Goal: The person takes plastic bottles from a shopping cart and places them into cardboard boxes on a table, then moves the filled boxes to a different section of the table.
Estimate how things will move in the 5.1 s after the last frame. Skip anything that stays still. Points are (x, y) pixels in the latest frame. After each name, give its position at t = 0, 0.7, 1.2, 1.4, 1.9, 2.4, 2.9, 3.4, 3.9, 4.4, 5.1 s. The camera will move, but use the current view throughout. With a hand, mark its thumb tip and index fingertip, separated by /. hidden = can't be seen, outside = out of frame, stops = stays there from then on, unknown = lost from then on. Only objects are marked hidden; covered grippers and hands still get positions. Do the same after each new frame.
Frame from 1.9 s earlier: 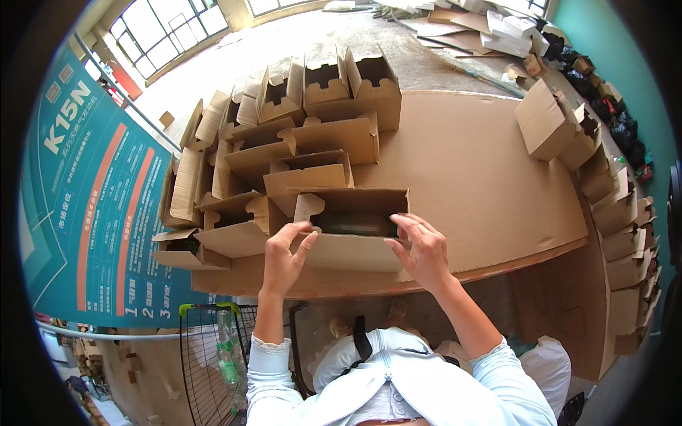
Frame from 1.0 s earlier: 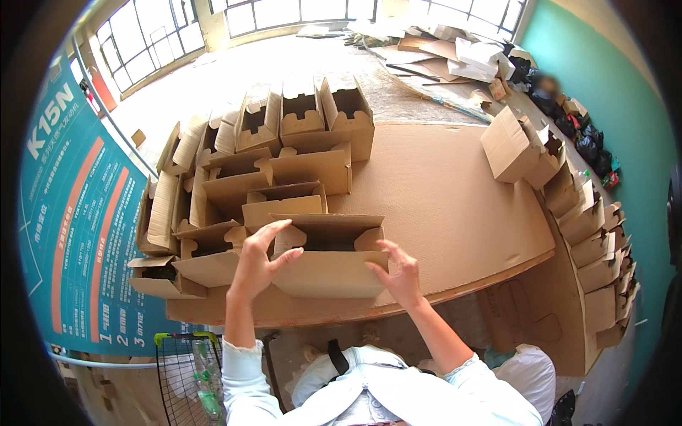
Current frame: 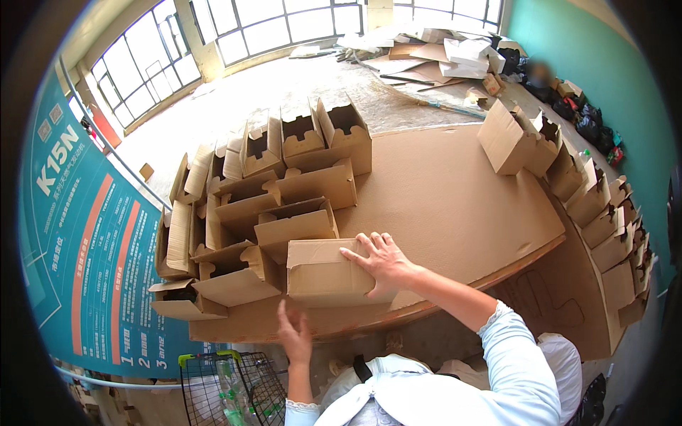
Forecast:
brown cardboard box: (332, 272) (415, 194) (377, 134) (389, 132) stops
brown cardboard box: (505, 138) (505, 138) (505, 138) (505, 138) (511, 137) (442, 206) (380, 254) (390, 253) (400, 253) (390, 251) (375, 251)
clear plastic bottle with green cap: hidden hidden hidden hidden hidden hidden hidden hidden (272, 424) (276, 409) (201, 304)
left hand: (306, 314)/(285, 296) (407, 238)/(398, 215) (375, 295)/(369, 283) (377, 299)/(370, 283) (367, 315)/(364, 294) (368, 321)/(367, 303) (308, 364)/(308, 352) outside/(263, 422) (288, 419)/(276, 414) (292, 419)/(286, 418) (161, 356)/(155, 353)
right hand: (372, 295)/(343, 249) (418, 220)/(433, 188) (362, 145)/(379, 126) (381, 129)/(394, 116) (506, 145)/(511, 142) (475, 236)/(476, 231) (433, 271)/(433, 268) (462, 252)/(456, 245) (471, 259)/(465, 252) (453, 267)/(448, 262) (421, 273)/(420, 263)

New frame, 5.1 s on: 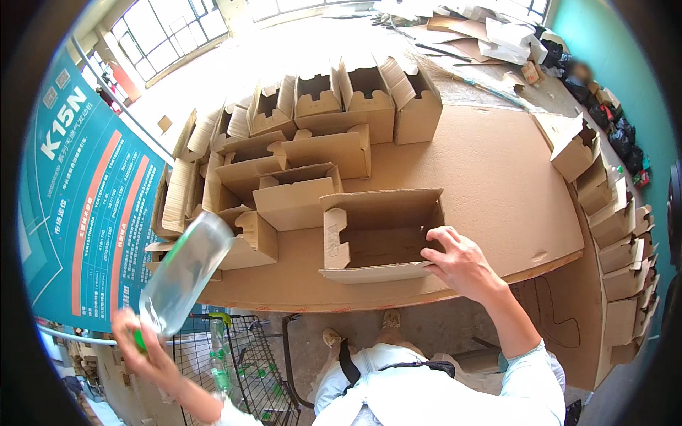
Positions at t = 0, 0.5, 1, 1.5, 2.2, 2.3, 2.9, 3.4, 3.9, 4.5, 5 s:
brown cardboard box: (382, 234) (396, 231) (394, 224) (384, 233) (419, 222) (426, 220) (390, 228) (392, 228) (399, 227) (400, 222) (390, 228)
clear plastic bottle with green cap: (183, 275) (408, 221) (397, 237) (397, 237) (397, 237) (397, 237) (397, 237) (397, 237) (397, 237) (397, 237) hidden
clear plastic bottle with green cap: hidden hidden hidden hidden (297, 389) (295, 389) (242, 381) (179, 283) (401, 224) (393, 231) (393, 231)
left hand: (140, 326)/(135, 322) (385, 205)/(375, 202) (364, 233)/(375, 220) (170, 309)/(166, 296) (295, 382)/(286, 373) (294, 383)/(285, 374) (248, 392)/(238, 389) (126, 323)/(122, 315) (391, 206)/(375, 205) (345, 224)/(341, 200) (343, 250)/(338, 246)
right hand: (427, 268)/(429, 256) (425, 272)/(431, 267) (428, 263)/(433, 260) (453, 245)/(454, 236) (490, 238)/(492, 223) (496, 237)/(500, 221) (446, 256)/(453, 245) (435, 258)/(442, 254) (432, 264)/(438, 261) (452, 251)/(472, 218) (429, 251)/(430, 228)

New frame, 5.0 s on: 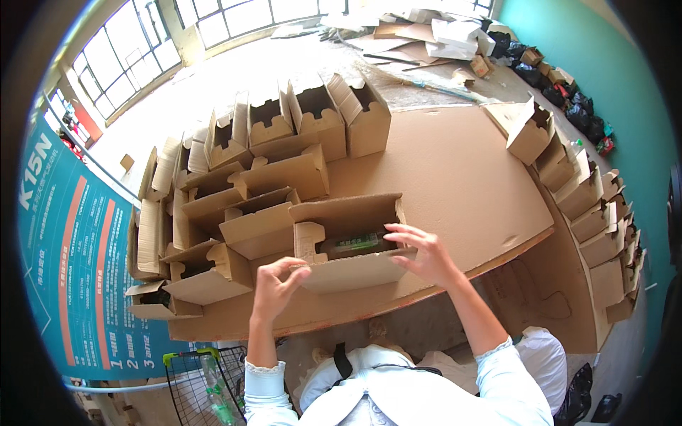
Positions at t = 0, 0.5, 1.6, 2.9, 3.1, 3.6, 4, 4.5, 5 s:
brown cardboard box: (350, 243) (348, 247) (348, 253) (414, 125) (399, 110) stops
brown cardboard box: (530, 133) (530, 133) (530, 133) (530, 133) (530, 133) (530, 133) (536, 131) (493, 151) (374, 231)
left hand: (309, 271)/(304, 268) (335, 242)/(328, 211) (299, 263)/(283, 247) (397, 237)/(397, 232) (361, 276)/(364, 269) (401, 282)/(400, 255) (397, 289)/(396, 262) (399, 289)/(398, 263) (328, 331)/(325, 318)
right hand: (391, 259)/(388, 237) (383, 269)/(383, 241) (374, 280)/(359, 221) (406, 146)/(420, 121) (388, 127)/(400, 104) (486, 108)/(497, 95) (515, 126)/(524, 123) (512, 178)/(515, 174) (436, 253)/(431, 250)

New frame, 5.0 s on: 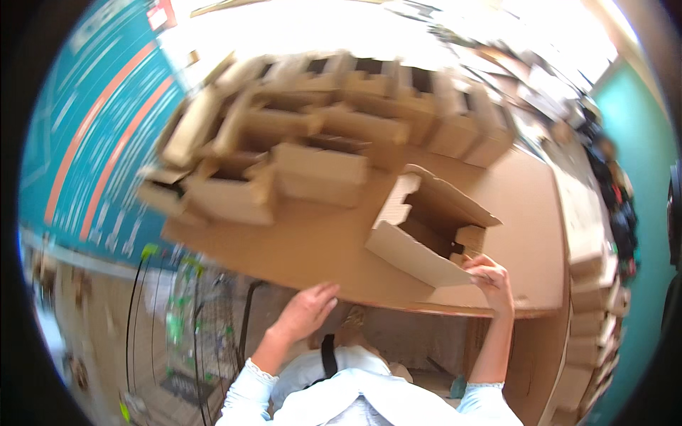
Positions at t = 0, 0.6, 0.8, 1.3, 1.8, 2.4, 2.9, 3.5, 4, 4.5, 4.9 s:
brown cardboard box: (428, 229) (407, 231) (418, 235) (396, 236) (386, 235) (369, 229) (375, 232) (380, 237) stops
clear plastic bottle with green cap: hidden (182, 322) (182, 317) (190, 320) (130, 249) (370, 243) (382, 252) hidden hidden hidden hidden
clear plastic bottle with green cap: hidden hidden hidden hidden hidden hidden hidden hidden (210, 342) (213, 345) (148, 320)
left hand: (333, 302)/(335, 288) (191, 341)/(183, 341) (192, 334)/(174, 330) (198, 328)/(190, 327) (129, 273)/(139, 213) (352, 260)/(363, 233) (377, 239)/(393, 230) (164, 281)/(168, 279) (220, 347)/(205, 338) (219, 349)/(203, 344) (148, 318)/(140, 319)
right hand: (471, 280)/(467, 274) (474, 266)/(466, 250) (480, 276)/(467, 247) (444, 284)/(451, 264) (427, 279)/(439, 270) (418, 280)/(419, 275) (417, 281)/(422, 272) outside (132, 403)/(120, 391) (133, 392)/(121, 379) outside

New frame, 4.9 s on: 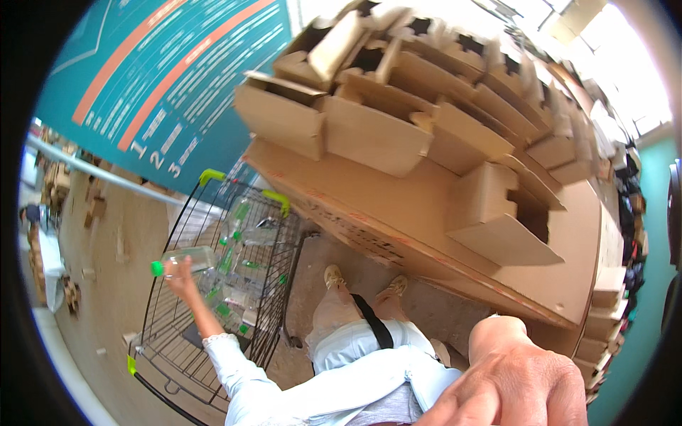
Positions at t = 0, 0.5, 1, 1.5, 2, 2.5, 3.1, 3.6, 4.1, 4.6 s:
brown cardboard box: (503, 215) (503, 215) (504, 211) (523, 212) (515, 213) (512, 214) (496, 213) (577, 249) (592, 183) (593, 181)
clear plastic bottle with green cap: (185, 262) (532, 132) (511, 214) (522, 222) hidden hidden hidden hidden hidden hidden
left hand: (187, 260)/(174, 261) (524, 160)/(491, 64) (496, 225)/(505, 196) (521, 212)/(522, 195) (488, 203)/(489, 153) (482, 199)/(490, 182) (438, 235)/(438, 216) (549, 243)/(550, 216) (504, 270)/(514, 252) (488, 268)/(496, 253)
right hand: outside (542, 249)/(542, 228) (526, 261)/(534, 253) (538, 257)/(558, 232) (548, 204)/(573, 181) (506, 254)/(523, 199) (505, 257)/(525, 205) (562, 266)/(585, 255) (574, 175)/(591, 180) (610, 207)/(616, 212)

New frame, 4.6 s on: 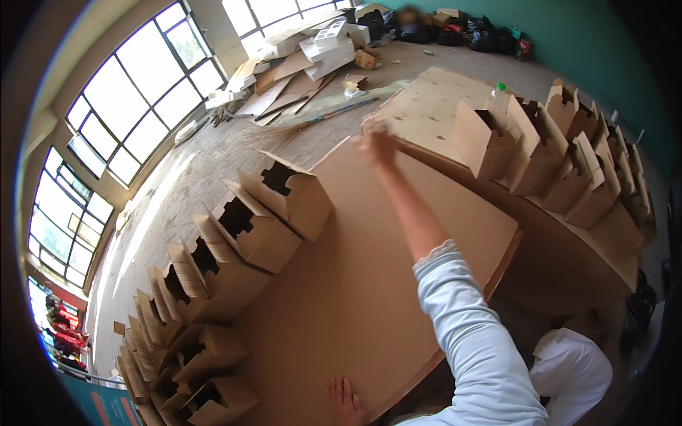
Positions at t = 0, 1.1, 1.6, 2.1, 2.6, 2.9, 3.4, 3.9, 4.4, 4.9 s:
brown cardboard box: (483, 141) (296, 360) outside (284, 419) (286, 415) (280, 423) (293, 407) outside outside outside
clear plastic bottle with green cap: hidden hidden hidden hidden hidden hidden outside outside outside (282, 424)
left hand: (358, 394)/(348, 379) (343, 408)/(330, 397) outside outside outside outside outside outside unknown
right hand: (359, 138)/(371, 119) (342, 365)/(346, 354) outside outside/(305, 421) outside/(311, 425) outside/(305, 425) (331, 412)/(315, 412) outside outside outside

